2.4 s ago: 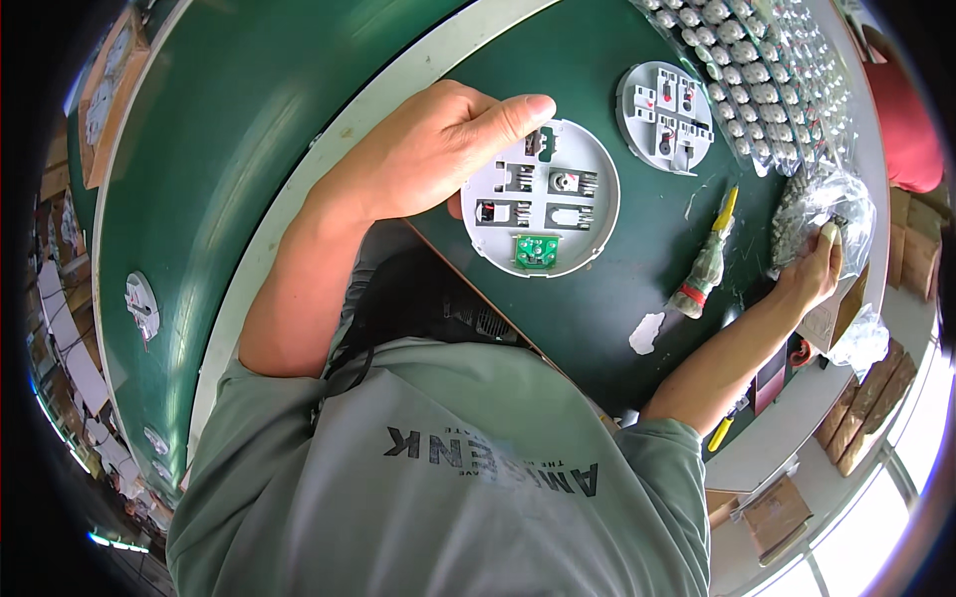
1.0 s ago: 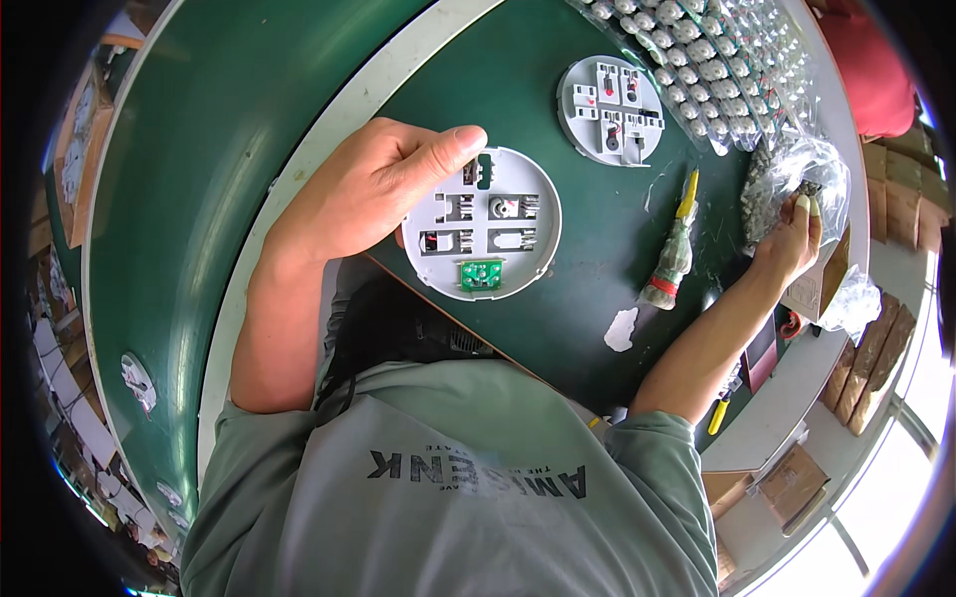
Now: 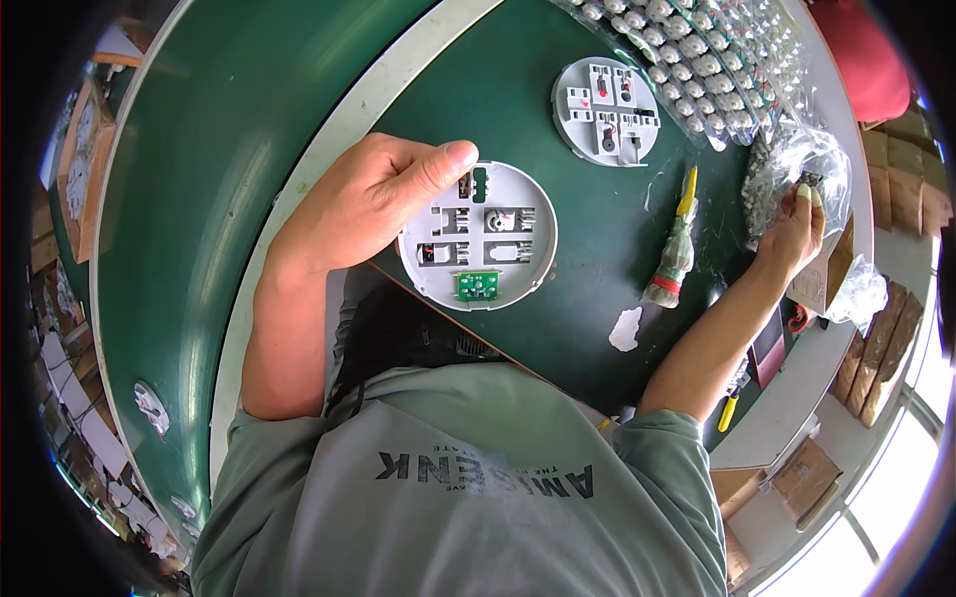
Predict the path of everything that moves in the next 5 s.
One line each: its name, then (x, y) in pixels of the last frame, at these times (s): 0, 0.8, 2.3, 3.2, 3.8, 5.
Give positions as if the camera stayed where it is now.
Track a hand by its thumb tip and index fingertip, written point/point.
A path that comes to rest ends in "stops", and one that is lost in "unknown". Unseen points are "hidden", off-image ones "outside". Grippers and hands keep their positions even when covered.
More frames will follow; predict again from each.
round grey plastic housing: (476, 236) (433, 127) (277, 78) stops
round grey plastic housing: hidden outside (549, 193) (550, 186) (554, 174) (561, 155)
left hand: (472, 145)/(418, 215) (368, 83)/(383, 123) (493, 193)/(485, 164) (521, 248)/(525, 155) (533, 236)/(529, 147) (523, 228)/(540, 121)
right hand: (803, 189)/(809, 191) (789, 194)/(795, 194) (814, 203)/(820, 199) (590, 216)/(591, 188) outside (634, 222)/(635, 188)

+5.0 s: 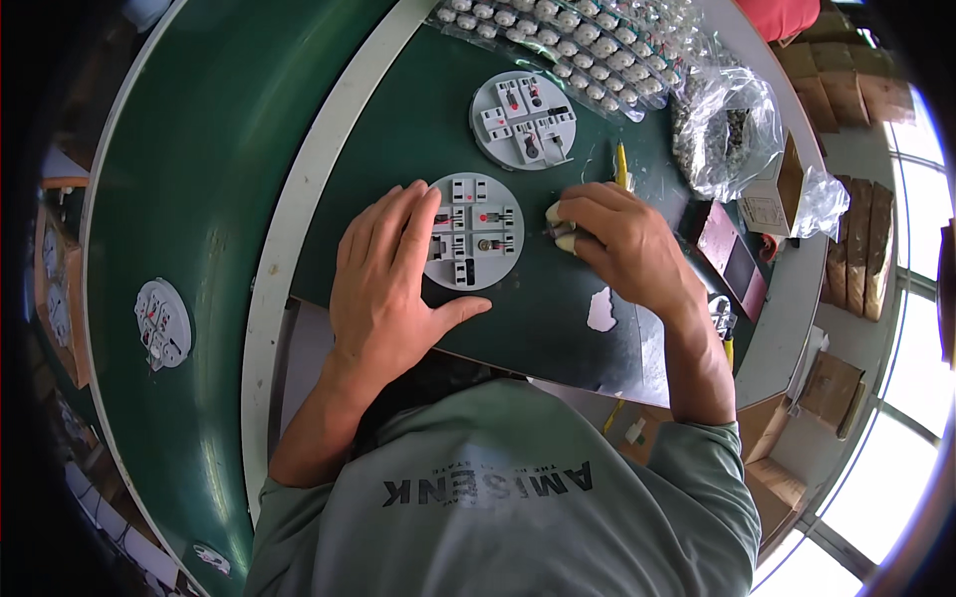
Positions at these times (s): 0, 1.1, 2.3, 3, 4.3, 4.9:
round grey plastic housing: (468, 231) (495, 190) (512, 180) (501, 201) (497, 173) (477, 177)
taped tool with yellow tip: (623, 191) (623, 191) (521, 246) (566, 230) (619, 164) (619, 164)
small metal component with wires: (562, 230) (447, 246) hidden (463, 191) stops
left hand: (463, 295)/(433, 190) (469, 271)/(447, 169) (471, 259)/(442, 162) (470, 261)/(451, 153) (514, 186)/(514, 158) (480, 181)/(464, 105)
right hand: (576, 245)/(566, 211) (483, 270)/(462, 252) (450, 246)/(474, 209) (506, 214)/(543, 183) (694, 168)/(703, 152) (719, 122)/(728, 111)

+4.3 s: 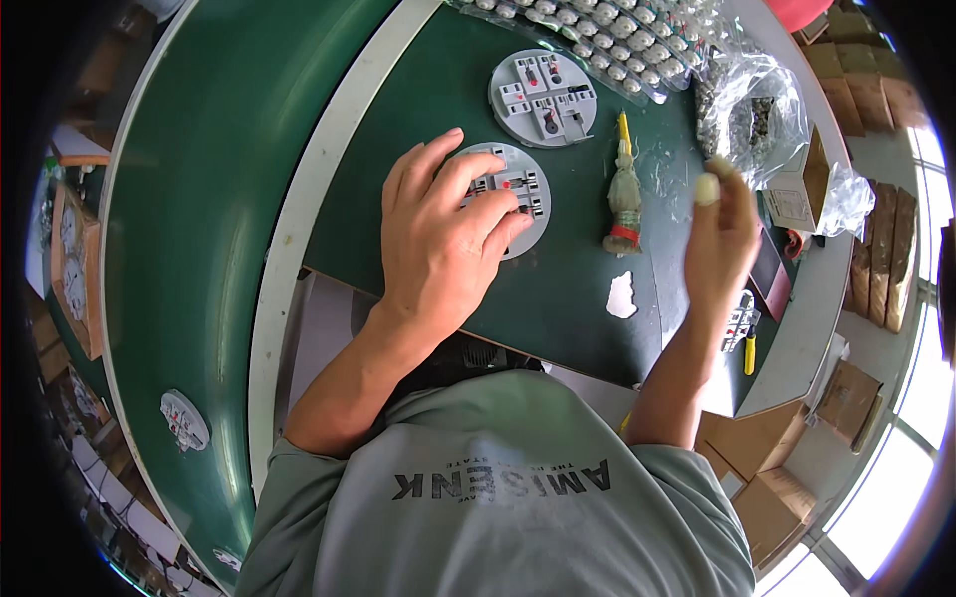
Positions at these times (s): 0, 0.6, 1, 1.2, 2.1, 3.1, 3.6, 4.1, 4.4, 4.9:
round grey plastic housing: (500, 200) (500, 189) (498, 192) (507, 186) (458, 210) (455, 215) (465, 201) (216, 91) (211, 130) (211, 130)
left hand: (510, 223)/(506, 195) (472, 225)/(441, 150) (484, 266)/(493, 173) (488, 224)/(481, 166) (431, 139)/(434, 167) (425, 146)/(437, 170) (431, 151)/(445, 158) (309, 83)/(273, 61) outside outside
right hand: (704, 181)/(712, 160) (728, 120)/(736, 106) (746, 112)/(752, 111) (757, 111)/(759, 109) (756, 111)/(756, 110) (753, 116)/(759, 116) (757, 119)/(758, 117) (749, 112)/(758, 110) (749, 94)/(755, 90) (734, 118)/(744, 117)

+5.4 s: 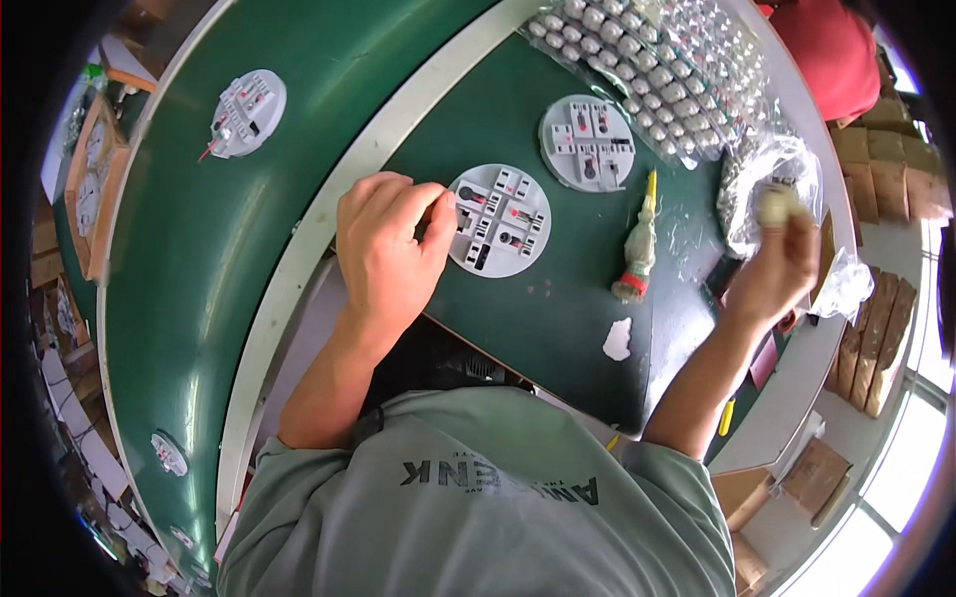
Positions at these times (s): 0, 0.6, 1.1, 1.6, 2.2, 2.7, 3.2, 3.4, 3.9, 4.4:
round grey plastic housing: (496, 221) (492, 227) (499, 227) (500, 227) (502, 225) (497, 218) (512, 201) (516, 193) (520, 184) (519, 179)
small metal component with wires: hidden hidden hidden hidden (690, 13) (559, 302) (488, 224) (481, 220) (496, 219) (486, 211)
left hand: (446, 200)/(440, 195) (440, 222)/(445, 193) (467, 237)/(463, 196) (461, 234)/(462, 199) (469, 230)/(467, 195) (463, 225)/(464, 174) (474, 261)/(483, 152) (480, 258)/(488, 152) (482, 250)/(492, 149) (481, 236)/(490, 138)
right hand: (765, 200)/(774, 190) (513, 265)/(510, 242) outside (680, 2)/outside (695, 22)/outside (570, 313)/(571, 285) (513, 237)/(509, 207) (503, 230)/(497, 205) (520, 224)/(505, 200) (503, 222)/(495, 201)

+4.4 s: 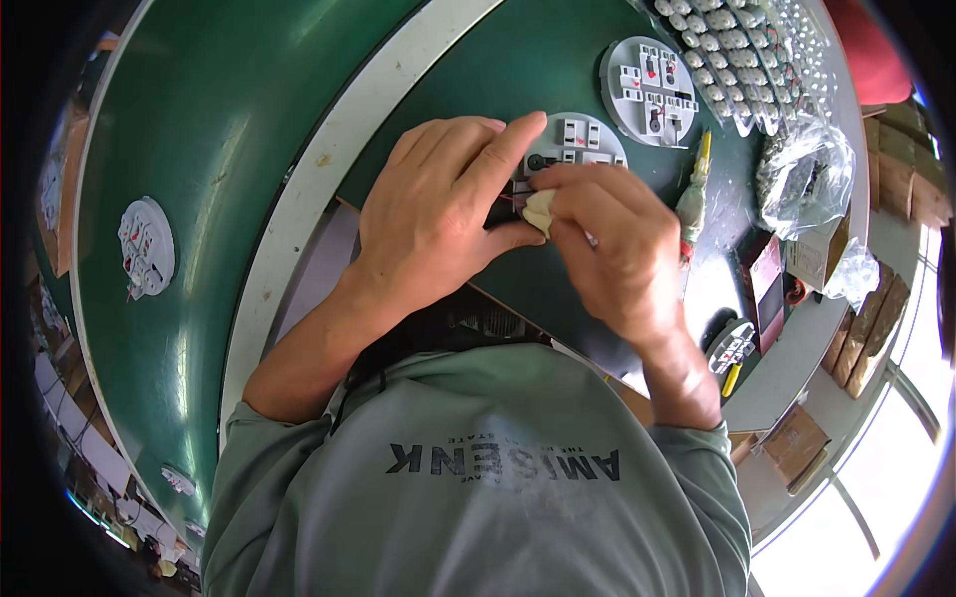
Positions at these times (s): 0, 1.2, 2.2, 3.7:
round grey plastic housing: (569, 161) (581, 147) (569, 162) (589, 143)
taped tool with yellow tip: (692, 204) (618, 229) (683, 215) (710, 207)
small metal component with wires: (524, 197) hidden (533, 174) hidden
left hand: (517, 226)/(543, 119) (528, 223)/(552, 112) (529, 227)/(553, 106) (587, 160)/(588, 156)
right hand: (552, 224)/(546, 205) (537, 213)/(596, 170) (615, 194)/(671, 176) (783, 164)/(791, 164)

